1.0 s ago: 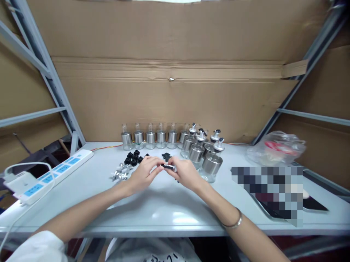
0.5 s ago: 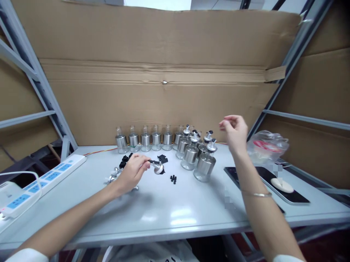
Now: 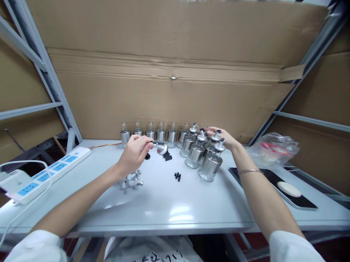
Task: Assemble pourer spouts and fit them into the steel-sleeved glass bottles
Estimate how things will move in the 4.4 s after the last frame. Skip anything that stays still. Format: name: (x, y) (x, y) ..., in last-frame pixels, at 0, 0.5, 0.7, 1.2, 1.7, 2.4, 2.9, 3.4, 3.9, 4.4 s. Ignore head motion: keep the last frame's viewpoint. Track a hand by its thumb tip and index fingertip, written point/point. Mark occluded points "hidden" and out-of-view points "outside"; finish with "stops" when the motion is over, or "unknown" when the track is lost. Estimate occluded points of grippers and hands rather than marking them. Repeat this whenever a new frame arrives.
silver pourer spout with black tip: (161, 148) (159, 129) (155, 130) (168, 154) (172, 162) (170, 162) (170, 162) (172, 160) (177, 149) (179, 147)
steel-sleeved glass bottle: hidden (236, 123) (177, 169) (170, 191) (171, 193) (170, 193) (170, 193) (170, 190) (175, 185) (176, 185)
left hand: (151, 142)/(153, 146) (150, 122)/(150, 128) (148, 119)/(149, 125) (169, 142)/(163, 147) (174, 146)/(166, 154) (171, 154)/(165, 157) (170, 156)/(165, 158) (175, 153)/(168, 157) (178, 180)/(178, 138) (187, 186)/(179, 146)
right hand: (206, 132)/(207, 130) (219, 124)/(216, 118) (182, 150)/(179, 143) (169, 175)/(170, 154) (168, 179)/(171, 152) (169, 179)/(168, 160) (171, 179)/(168, 161) (162, 188)/(170, 157) (167, 171)/(176, 150) (170, 166)/(180, 149)

